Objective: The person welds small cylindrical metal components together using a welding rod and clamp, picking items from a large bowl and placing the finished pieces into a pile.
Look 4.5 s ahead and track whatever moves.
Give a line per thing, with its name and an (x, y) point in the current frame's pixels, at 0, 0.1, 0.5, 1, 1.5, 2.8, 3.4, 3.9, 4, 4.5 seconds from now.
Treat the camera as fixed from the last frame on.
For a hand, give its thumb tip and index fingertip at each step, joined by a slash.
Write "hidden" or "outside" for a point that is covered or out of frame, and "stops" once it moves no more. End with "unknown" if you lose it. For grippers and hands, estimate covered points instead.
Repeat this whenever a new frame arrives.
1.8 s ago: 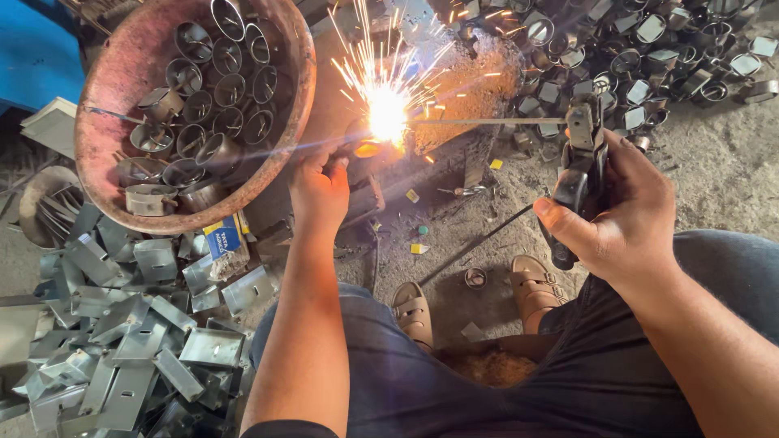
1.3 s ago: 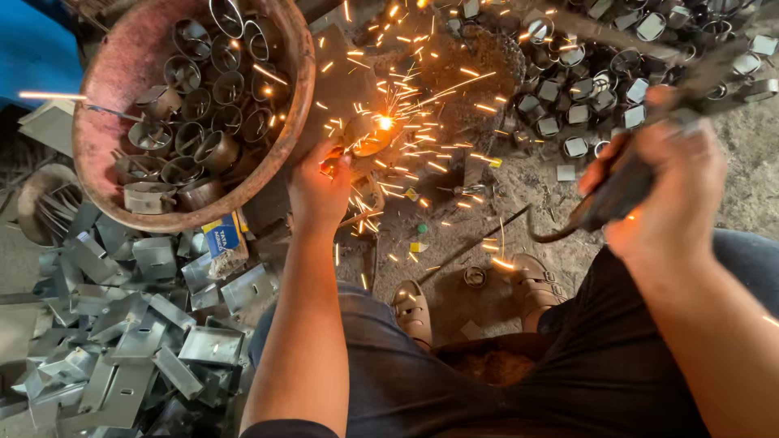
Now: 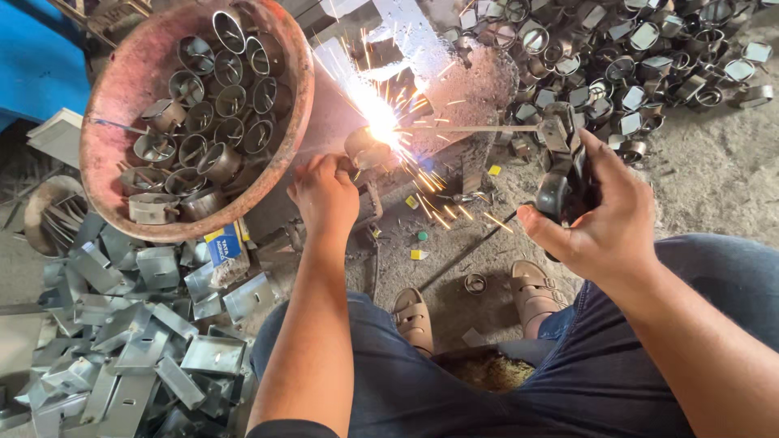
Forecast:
black electrode holder with welding rod: (565, 180) (563, 181) (561, 182) (619, 154) (653, 154) (641, 163) (616, 179) (542, 195) (534, 203) (532, 206)
metal ring with pin: (368, 147) (368, 147) (370, 148) (373, 145) (393, 249) (501, 22) (501, 22) (501, 22) hidden hidden
metal ring with pin: (219, 163) (219, 163) (219, 163) (219, 163) (219, 163) (211, 166) (360, 158) stops
left hand: (341, 170)/(349, 168) (342, 172)/(349, 168) (342, 172)/(348, 171) (344, 168)/(344, 163) (387, 234)/(388, 226) (175, 208)/(171, 196) (335, 191)/(332, 188) (326, 180)/(319, 164) (325, 179)/(319, 165) (328, 178)/(323, 170)
right hand: (523, 211)/(564, 136) (523, 208)/(569, 133) (523, 211)/(561, 137) (601, 142)/(619, 121) (686, 120)/(679, 130) (664, 129)/(646, 130) (610, 150)/(627, 139) (498, 234)/(544, 154) (491, 241)/(549, 154) (493, 240)/(547, 158)

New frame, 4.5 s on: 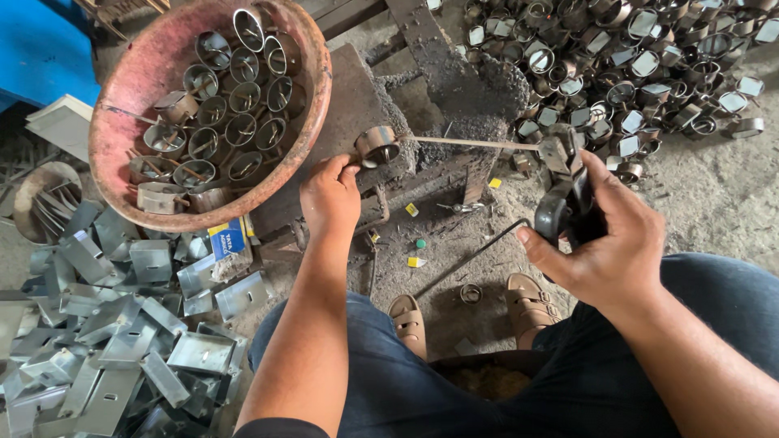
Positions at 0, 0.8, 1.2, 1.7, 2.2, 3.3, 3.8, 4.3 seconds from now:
black electrode holder with welding rod: (566, 197) (556, 199) (563, 198) (561, 193) (565, 190) (680, 174) (657, 194) (631, 217)
metal ring with pin: (377, 146) (377, 147) (377, 145) (377, 142) (376, 146) (410, 211) outside hidden
metal ring with pin: (177, 107) (177, 107) (177, 107) (177, 107) (177, 107) (177, 107) (177, 107) (186, 141)
left hand: (352, 166)/(348, 158) (352, 166)/(354, 158) (355, 167)/(349, 159) (355, 170)/(348, 159) (355, 170)/(350, 160) (378, 208)/(373, 210) (286, 71)/(272, 52) (204, 155)/(178, 135)
right hand: (524, 229)/(583, 151) (522, 230)/(573, 154) (526, 227)/(571, 161) (527, 225)/(558, 166) (524, 221)/(564, 157) (710, 131)/(683, 145) unknown

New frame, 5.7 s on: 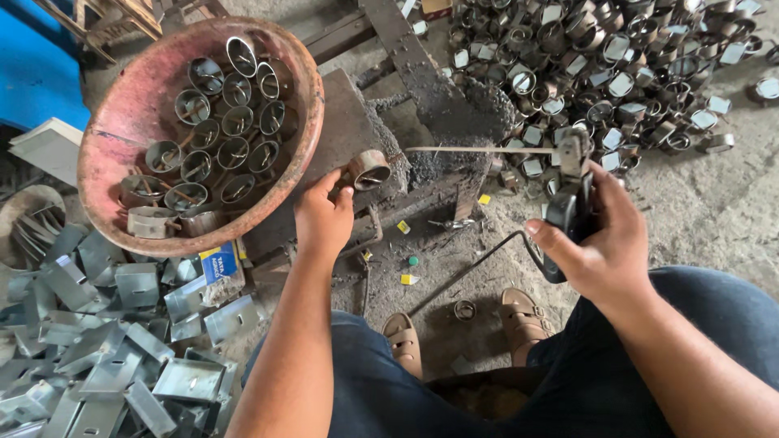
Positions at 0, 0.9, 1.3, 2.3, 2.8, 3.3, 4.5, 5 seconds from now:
black electrode holder with welding rod: (570, 201) (542, 214) (539, 221) (572, 202) (645, 183) (622, 201) (637, 198) (592, 192)
metal ring with pin: (370, 169) (374, 172) (371, 173) (373, 169) (387, 208) hidden hidden hidden
metal ring with pin: (241, 56) (241, 56) (241, 56) (241, 56) (241, 56) (241, 56) (249, 73) (355, 163)
left hand: (349, 190)/(344, 170) (350, 193)/(343, 173) (349, 192)/(340, 172) (350, 189)/(342, 175) (363, 206)/(361, 204) (352, 59)/(347, 36) (231, 86)/(218, 78) (349, 195)/(349, 196)
right hand: (533, 229)/(568, 174) (510, 250)/(543, 185) (503, 253)/(536, 190) (543, 212)/(562, 189) (671, 168)/(641, 175) (598, 188)/(603, 188) (655, 168)/(638, 181) (602, 153)/(595, 148)

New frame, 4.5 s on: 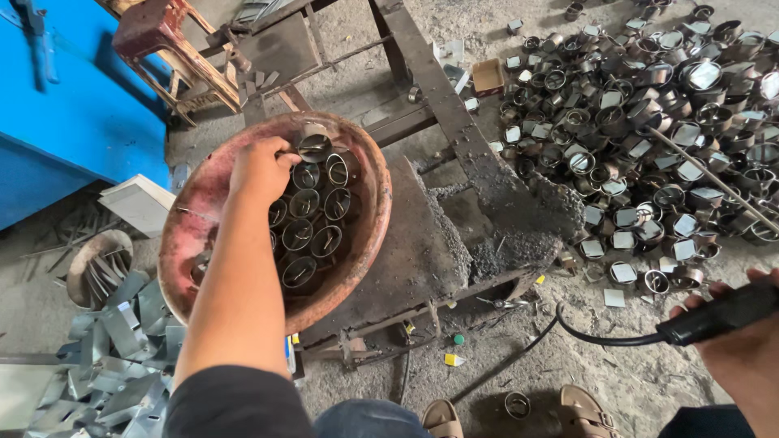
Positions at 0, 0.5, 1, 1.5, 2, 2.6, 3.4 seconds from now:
black electrode holder with welding rod: (730, 310) (693, 318) (609, 322) (591, 323) (589, 330) (601, 317) (593, 314)
metal ring with pin: (314, 144) (419, 252) (415, 245) (413, 249) (411, 244) stops
left hand: (297, 157)/(287, 149) (412, 288)/(412, 288) (389, 267)/(388, 262) (388, 265)/(391, 254) (383, 265)/(388, 251) (389, 263)/(384, 255) (392, 265)/(387, 251)
right hand: (753, 280)/(730, 289) (707, 279)/(694, 269) (571, 333)/(601, 297) (558, 349)/(588, 315) (554, 349)/(590, 318) (565, 330)/(581, 294) (562, 338)/(586, 298)

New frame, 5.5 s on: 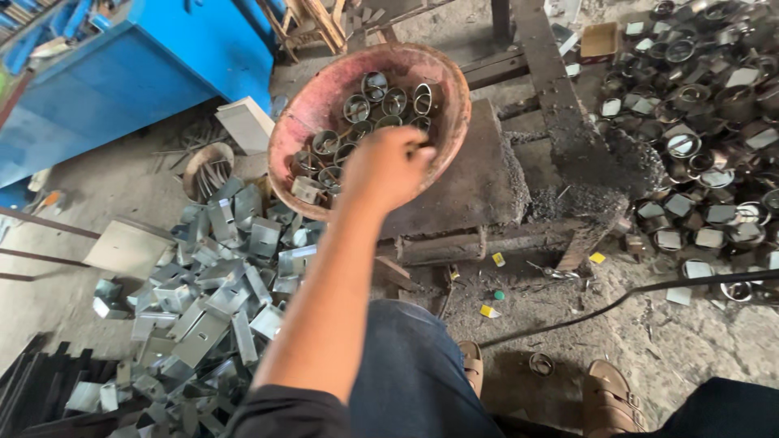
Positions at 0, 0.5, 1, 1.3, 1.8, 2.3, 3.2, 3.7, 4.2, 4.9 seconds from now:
black electrode holder with welding rod: hidden hidden hidden outside outside (721, 230) (710, 234) (713, 232) (716, 236) (709, 241)
metal ring with pin: (308, 190) (311, 191) (316, 190) (310, 171) (506, 179) (500, 180) (501, 164) (503, 174) (497, 173) (500, 183)
left hand: (430, 152)/(421, 140) (285, 186)/(311, 181) (302, 203)/(308, 191) (309, 187)/(295, 181) (516, 200)/(503, 183) (473, 193)/(463, 184) (471, 184)/(471, 177) (470, 191)/(471, 184) (466, 190)/(469, 182) (493, 187)/(472, 197)

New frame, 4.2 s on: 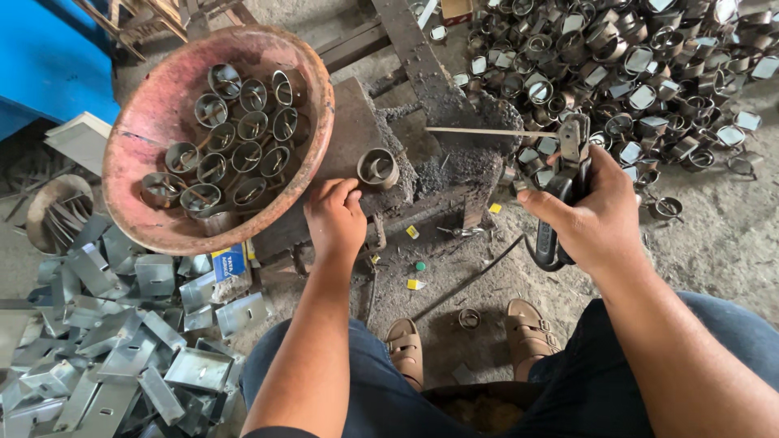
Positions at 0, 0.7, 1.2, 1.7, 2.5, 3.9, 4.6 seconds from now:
black electrode holder with welding rod: (564, 191) (559, 197) (556, 194) (546, 200) (536, 206) (531, 212) (529, 208)
left hand: (354, 192)/(354, 183) (377, 183)/(362, 196) (366, 178)/(358, 179) (351, 197)/(354, 188) (355, 196)/(358, 181) stops
right hand: (525, 197)/(550, 168) (519, 203)/(543, 171) (516, 204)/(542, 175) (507, 219)/(539, 192) (507, 227)/(533, 198) (505, 233)/(528, 200) (504, 232)/(527, 202)

